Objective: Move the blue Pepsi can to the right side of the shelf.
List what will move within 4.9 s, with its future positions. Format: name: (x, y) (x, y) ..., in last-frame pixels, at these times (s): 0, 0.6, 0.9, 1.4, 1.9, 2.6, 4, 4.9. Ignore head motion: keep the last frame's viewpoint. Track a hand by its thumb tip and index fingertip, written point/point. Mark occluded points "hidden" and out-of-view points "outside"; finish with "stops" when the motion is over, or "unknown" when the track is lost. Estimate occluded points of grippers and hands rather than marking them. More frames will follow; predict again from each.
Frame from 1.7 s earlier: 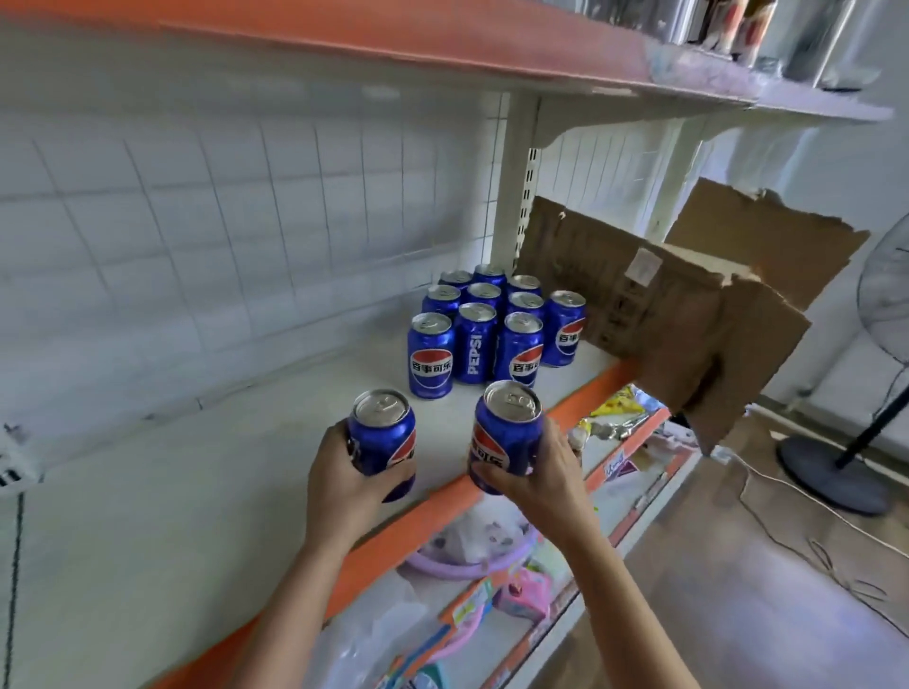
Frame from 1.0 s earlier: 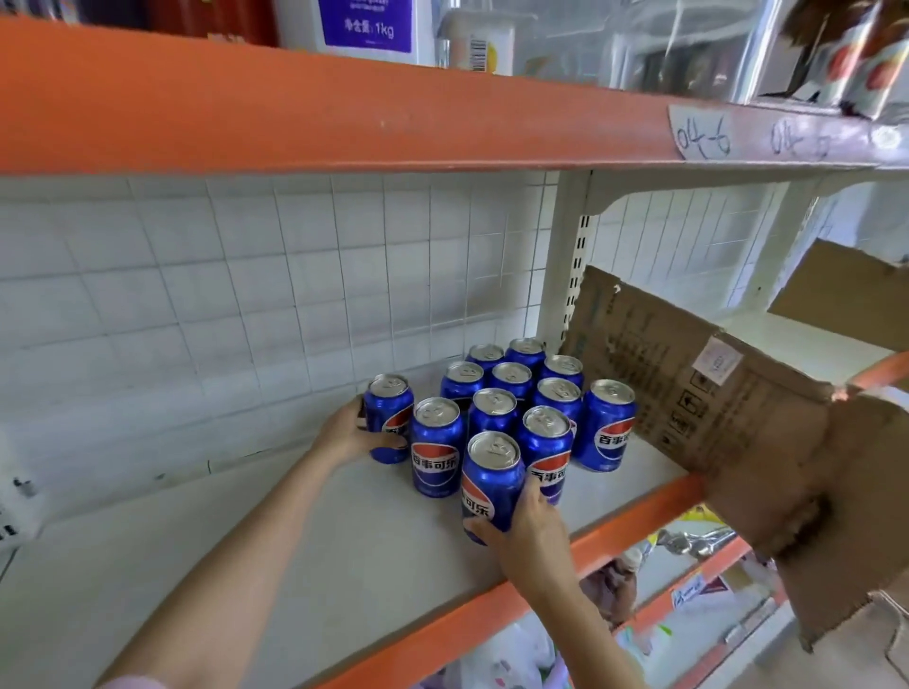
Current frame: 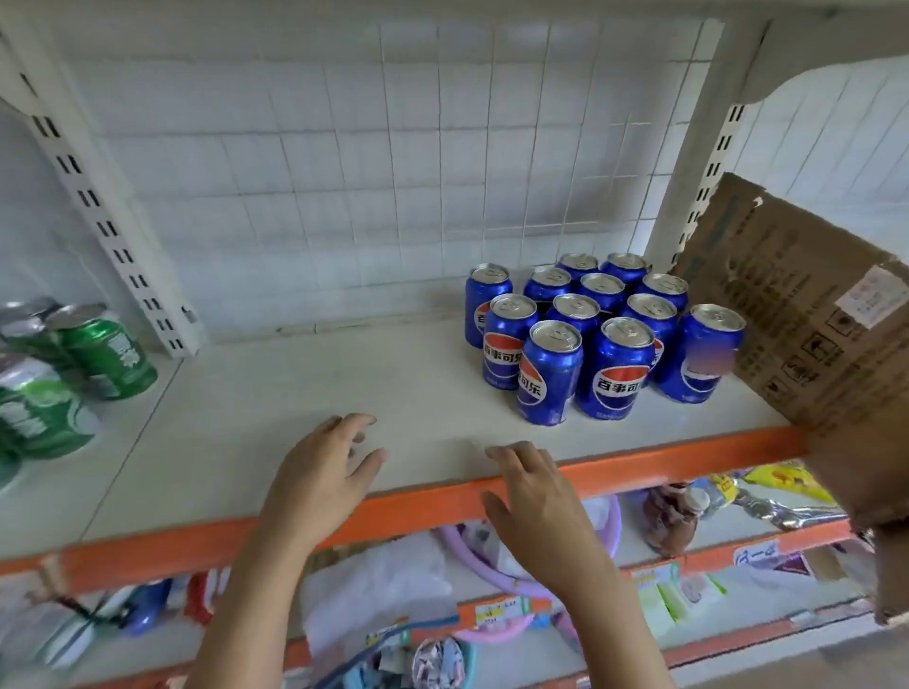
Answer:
left hand: (383, 450)/(377, 417) outside outside unknown
right hand: (490, 511)/(487, 479) (194, 647)/(192, 594) outside outside outside outside outside outside

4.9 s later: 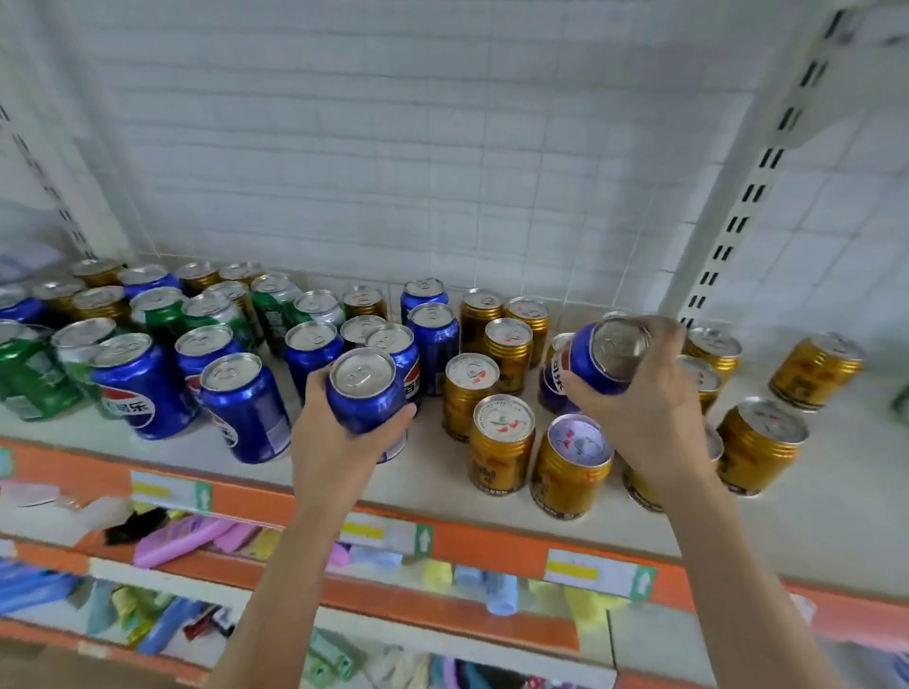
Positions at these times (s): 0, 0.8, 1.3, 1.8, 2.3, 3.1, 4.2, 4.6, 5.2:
blue Pepsi can: (366, 401) outside outside hidden outside outside outside outside outside
blue Pepsi can: (604, 358) outside hidden hidden hidden outside outside outside outside
left hand: (421, 409)/(356, 359) outside unknown
right hand: (561, 376)/(628, 321) outside unknown

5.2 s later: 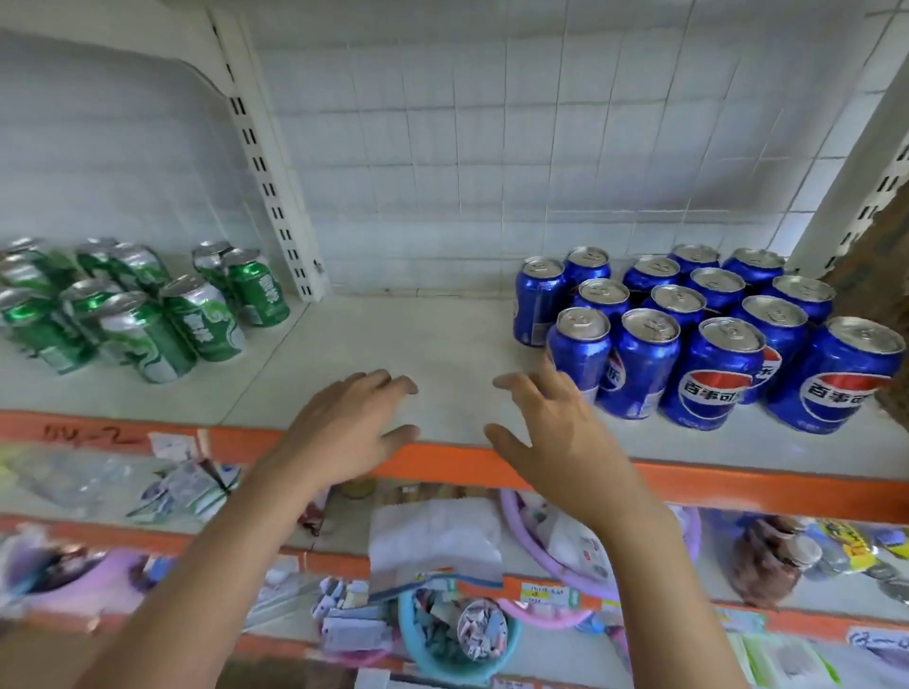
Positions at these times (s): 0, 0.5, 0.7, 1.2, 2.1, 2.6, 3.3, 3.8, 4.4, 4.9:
left hand: (425, 413)/(424, 371) (100, 656)/(79, 621) outside outside outside outside outside outside outside outside
right hand: (487, 425)/(497, 382) (266, 550)/(276, 517) (69, 638)/(91, 586) outside outside outside outside outside outside outside

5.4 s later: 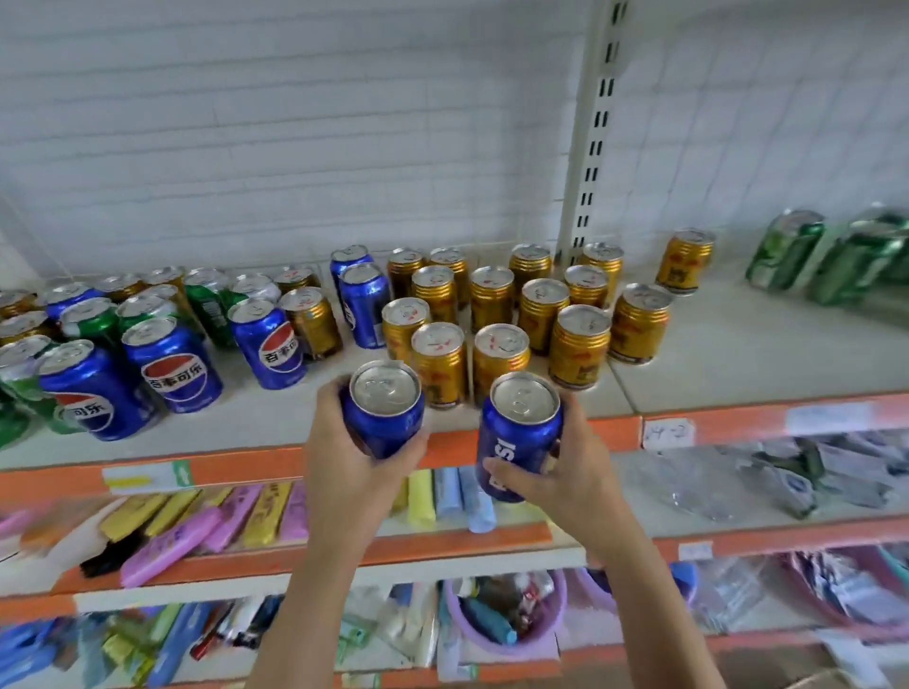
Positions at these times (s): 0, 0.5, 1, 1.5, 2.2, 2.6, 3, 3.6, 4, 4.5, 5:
blue Pepsi can: (384, 411) (872, 533) outside outside outside outside outside outside outside outside hidden
blue Pepsi can: (517, 435) outside outside outside outside outside outside outside outside outside hidden
left hand: (430, 434)/(373, 374) outside outside outside outside outside outside outside outside outside outside
right hand: (481, 470)/(522, 397) outside outside outside outside outside outside outside outside outside outside

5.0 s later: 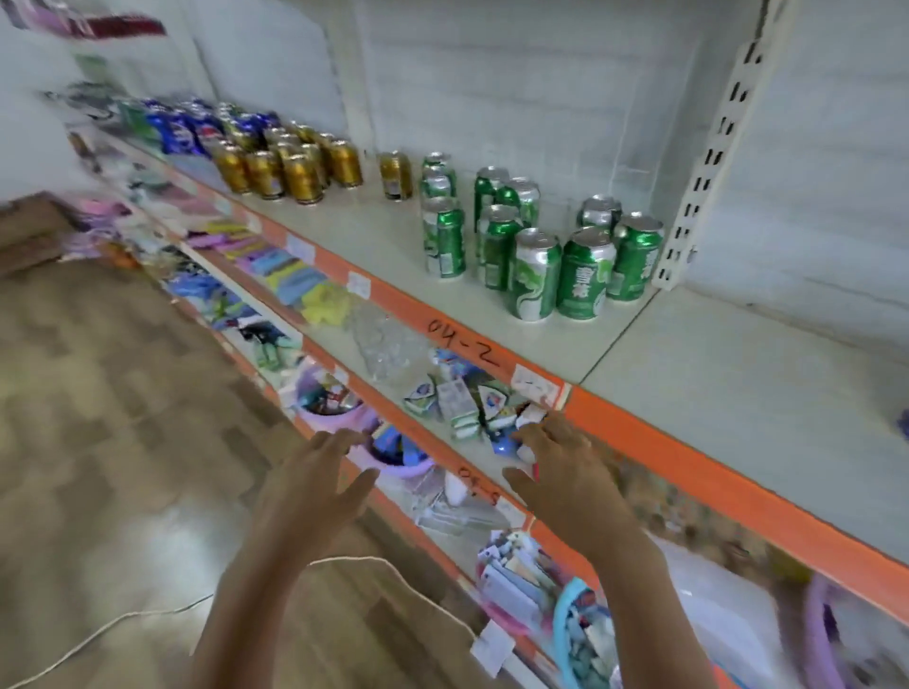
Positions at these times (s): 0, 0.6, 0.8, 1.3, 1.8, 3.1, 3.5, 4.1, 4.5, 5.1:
blue Pepsi can: hidden (182, 130) (182, 130) (182, 130) (182, 130) (199, 140) (201, 138) (187, 142) (176, 157) (185, 266)
blue Pepsi can: hidden (211, 135) (211, 135) (211, 135) (211, 135) (206, 134) (213, 138) (182, 146) (157, 185) (95, 339)
left hand: (378, 471)/(366, 442) (74, 470)/(71, 456) (69, 438)/(62, 422) (92, 295)/(86, 288) (89, 218)/(90, 210) (196, 128)/(194, 108) (193, 135)/(189, 111) (180, 138)/(182, 122) (160, 161)/(166, 134) (147, 273)/(178, 246)
right hand: (504, 461)/(512, 427) (210, 413)/(215, 390) (190, 383)/(195, 365) (169, 281)/(175, 266) (147, 222)/(159, 211) (192, 130)/(206, 107) (197, 133)/(217, 113) (168, 145)/(178, 124) (147, 184)/(147, 158) (99, 320)/(91, 316)

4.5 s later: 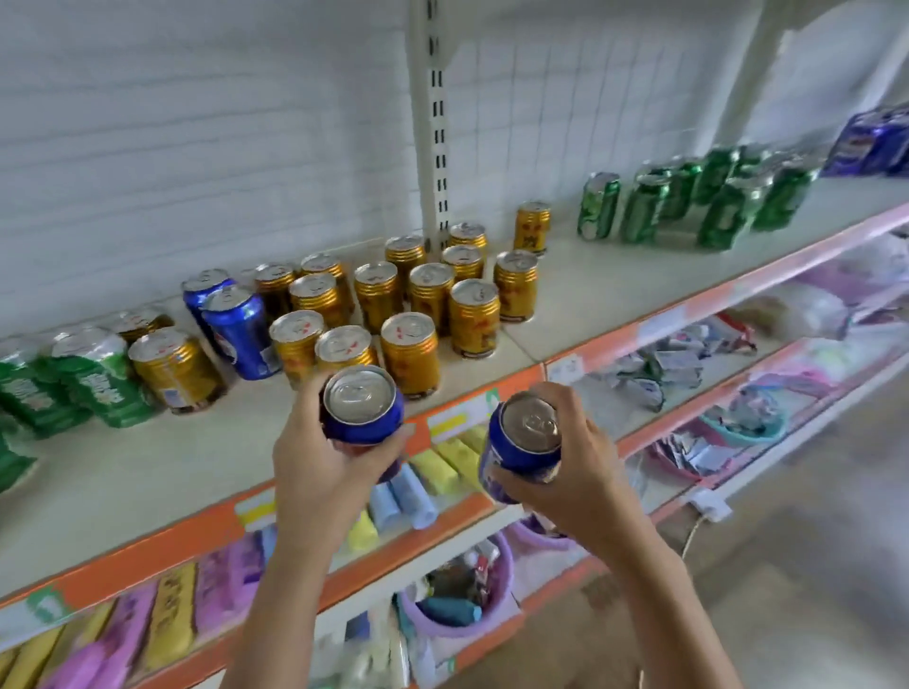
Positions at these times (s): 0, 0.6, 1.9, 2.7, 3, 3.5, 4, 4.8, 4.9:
blue Pepsi can: (362, 419) (744, 420) outside outside (887, 167) (855, 166) (856, 171) (856, 171) hidden
blue Pepsi can: (521, 445) outside outside outside outside outside outside hidden hidden
left hand: (414, 433)/(359, 377) (823, 449)/(785, 385) outside outside outside/(903, 139) (903, 150)/(868, 137) (904, 167)/(888, 160) outside outside
right hand: (489, 475)/(516, 401) outside outside outside outside outside outside outside/(897, 239) outside/(888, 250)

